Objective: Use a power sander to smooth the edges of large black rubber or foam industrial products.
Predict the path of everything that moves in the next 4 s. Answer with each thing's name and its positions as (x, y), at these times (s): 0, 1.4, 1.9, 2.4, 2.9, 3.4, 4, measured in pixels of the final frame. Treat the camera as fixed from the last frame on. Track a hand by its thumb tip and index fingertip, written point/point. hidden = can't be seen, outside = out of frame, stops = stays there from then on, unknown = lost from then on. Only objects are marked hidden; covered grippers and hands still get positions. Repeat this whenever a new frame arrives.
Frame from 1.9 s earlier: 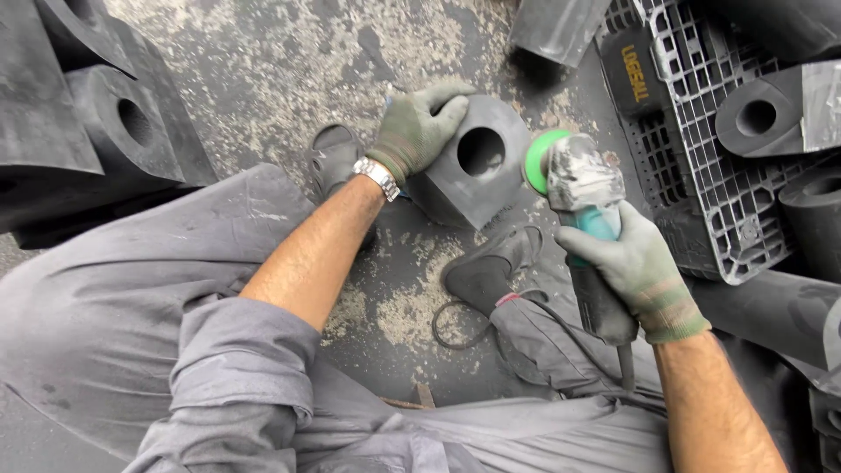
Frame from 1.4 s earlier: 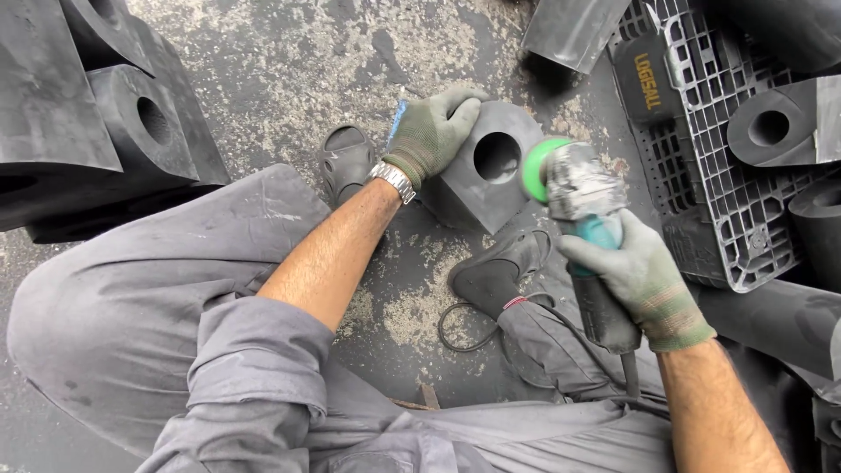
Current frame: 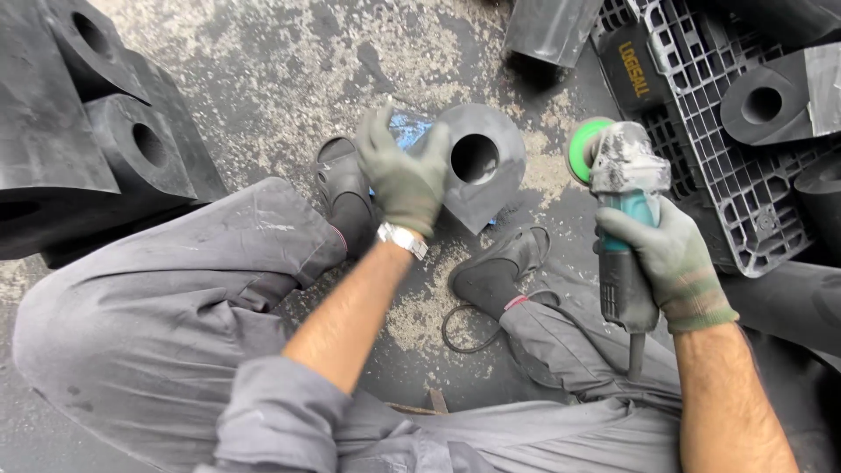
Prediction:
teal power sander with green pad: (624, 208) (555, 247) (555, 254) (551, 254) (561, 237) (574, 224) (556, 228)
left hand: (449, 127)/(415, 111) (456, 151)/(449, 102) (455, 149)/(449, 100) (454, 151)/(447, 102) (466, 144)/(449, 102) (456, 114)/(450, 104) (454, 117)/(449, 104)
right hand: (602, 218)/(609, 213) (533, 270)/(547, 241) (534, 275)/(547, 246) (533, 275)/(548, 243) (535, 261)/(551, 231) (540, 247)/(557, 225) (531, 248)/(552, 228)

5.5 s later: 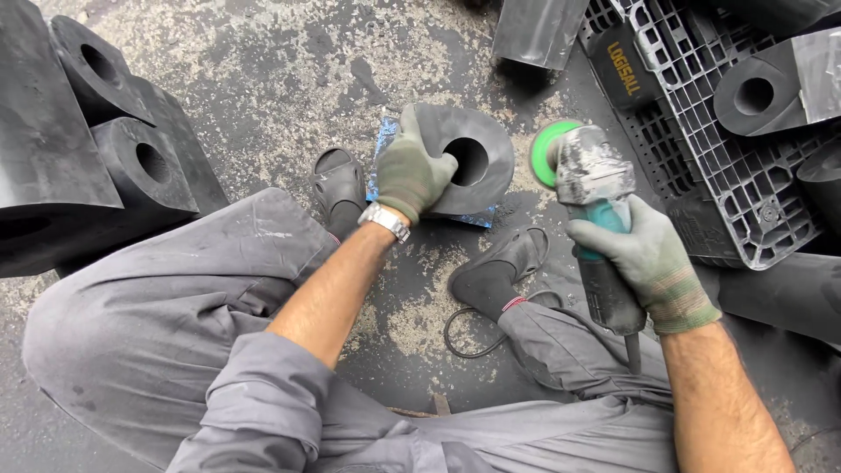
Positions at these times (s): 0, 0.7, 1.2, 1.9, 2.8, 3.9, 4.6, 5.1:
teal power sander with green pad: (601, 214) (538, 246) (541, 252) (572, 234) (558, 225) (585, 224) (574, 224) (558, 240)
left hand: (454, 150)/(408, 102) (468, 147)/(461, 82) (468, 129)/(460, 87) (465, 125)/(457, 86) (455, 103)/(460, 88) (458, 144)/(473, 101) stops
right hand: (577, 228)/(590, 213) (523, 266)/(536, 238) (527, 271)/(536, 245) (545, 257)/(555, 231) (528, 244)/(538, 224) (557, 240)/(577, 221) (545, 243)/(560, 221) (537, 260)/(548, 233)

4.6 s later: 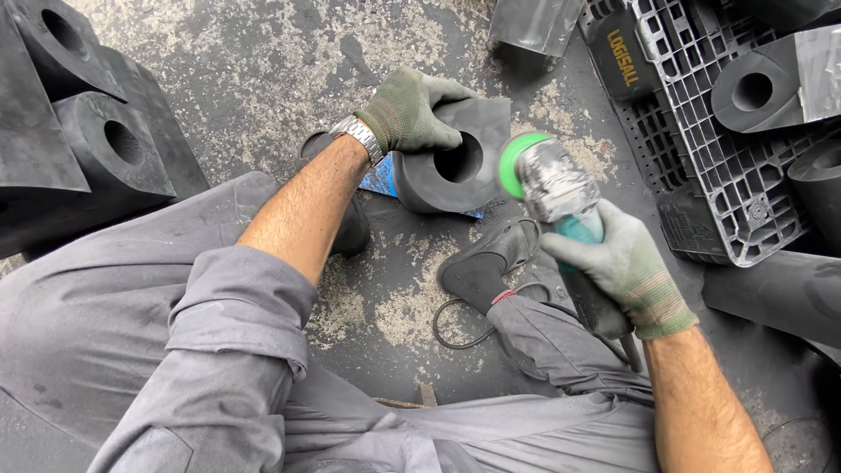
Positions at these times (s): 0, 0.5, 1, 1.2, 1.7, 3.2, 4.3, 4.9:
teal power sander with green pad: (574, 223) (557, 240) (540, 239) (571, 214) (601, 194) (593, 215) (542, 228) (589, 204)
left hand: (455, 139)/(471, 94) (455, 141)/(470, 95) (473, 123)/(470, 103) (472, 107)/(468, 101) (471, 100)/(457, 100) (440, 144)/(452, 71) (460, 142)/(458, 76) (453, 104)/(457, 84)
right hand: (544, 243)/(560, 220) (535, 260)/(547, 232) (523, 254)/(539, 228) (539, 238)/(554, 217) (573, 212)/(586, 204) (561, 235)/(572, 217) (523, 243)/(537, 218) (563, 218)/(575, 204)

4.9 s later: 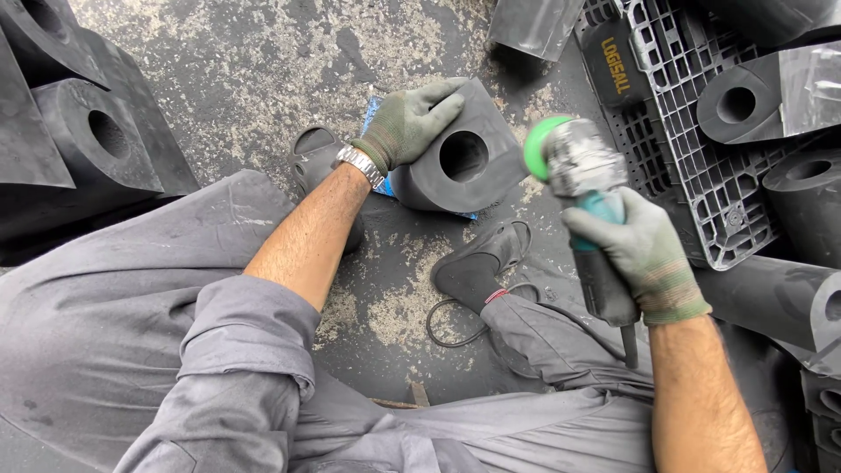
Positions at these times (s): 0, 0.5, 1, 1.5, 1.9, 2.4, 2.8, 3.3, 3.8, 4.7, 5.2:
teal power sander with green pad: (593, 208) (612, 205) (569, 230) (589, 245) (601, 230) (581, 205) (536, 217) (541, 199) (568, 190) (547, 181) (559, 218)
black rubber D-shaped block with hole: (457, 151) (464, 135) (450, 137) (453, 137) (445, 144) stops
left hand: (461, 101)/(464, 80) (437, 127)/(431, 75) (438, 119)/(459, 68) (439, 119)/(459, 70) (419, 131)/(405, 87) (452, 117)/(460, 79) (447, 78)/(453, 77) (438, 73)/(448, 80) (442, 73)/(450, 78) stops
right hand: (568, 221)/(578, 207) (589, 216)/(597, 204) (545, 243)/(551, 220) (569, 258)/(574, 238) (581, 244)/(585, 221) (556, 222)/(566, 208) (517, 237)/(527, 218) (516, 219)/(528, 202) (538, 205)/(551, 198) (521, 188)/(535, 178) (534, 229)/(543, 215)

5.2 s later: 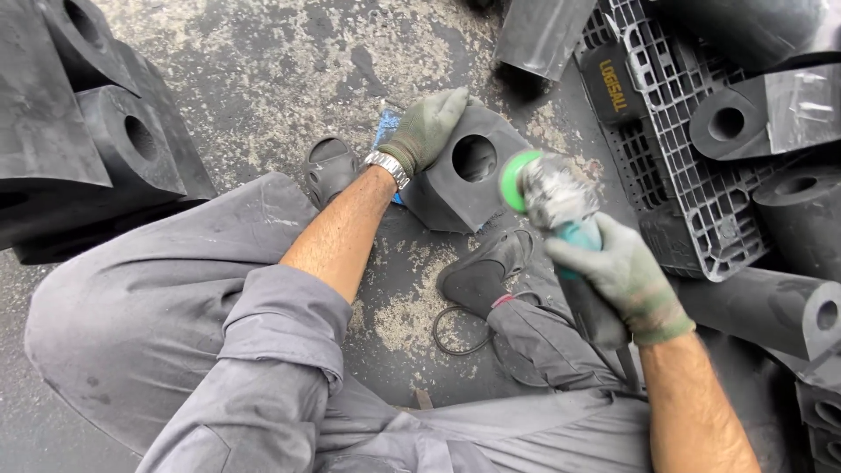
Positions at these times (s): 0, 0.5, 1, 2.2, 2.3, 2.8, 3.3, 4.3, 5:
teal power sander with green pad: (573, 236) (548, 263) (554, 262) (618, 242) (608, 238) (535, 240) (381, 177) (393, 172) (404, 172)
black rubber D-shaped block with hole: (465, 166) (470, 165) (470, 159) (457, 164) (453, 164) (453, 170) (445, 164) stops
left hand: (464, 95)/(472, 101) (469, 89)/(475, 98) (474, 85)/(470, 98) (424, 109)/(407, 138) (406, 117)/(400, 149) (402, 150)/(376, 158) (371, 198)/(386, 200) (386, 198)/(382, 203) (391, 202)/(390, 206)
right hand: (551, 247)/(557, 233) (533, 280)/(538, 249) (541, 282)/(548, 250) (608, 240)/(604, 244) (594, 239)/(592, 241) (521, 239)/(524, 242) (362, 175)/(379, 168) (382, 165)/(389, 172) (386, 165)/(393, 170)

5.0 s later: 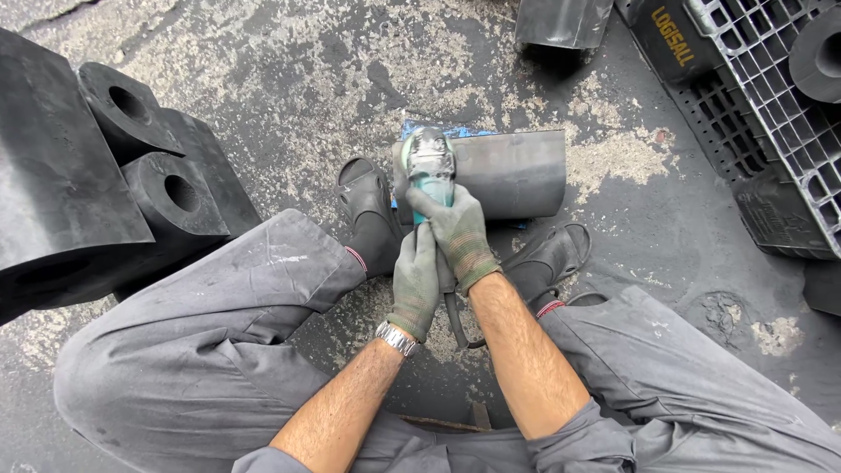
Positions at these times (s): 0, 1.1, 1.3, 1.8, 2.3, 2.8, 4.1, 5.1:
teal power sander with green pad: (432, 197) (503, 192) (487, 189) (511, 189) (503, 185) (501, 182) (490, 181) hidden
black rubber D-shaped block with hole: (484, 176) (484, 176) (484, 176) (484, 176) (484, 176) (484, 176) (484, 176) (471, 206)
left hand: (419, 230)/(426, 230) (487, 213)/(490, 223) (484, 215)/(487, 225) (503, 211)/(504, 224) (491, 208)/(492, 214) (499, 209)/(495, 212) (491, 211)/(483, 215) (590, 199)/(578, 146)
right hand: (409, 195)/(424, 195) (486, 181)/(496, 191) (475, 180)/(484, 188) (497, 179)/(504, 188) (487, 179)/(494, 185) (491, 173)/(501, 180) (485, 175)/(490, 181) unknown

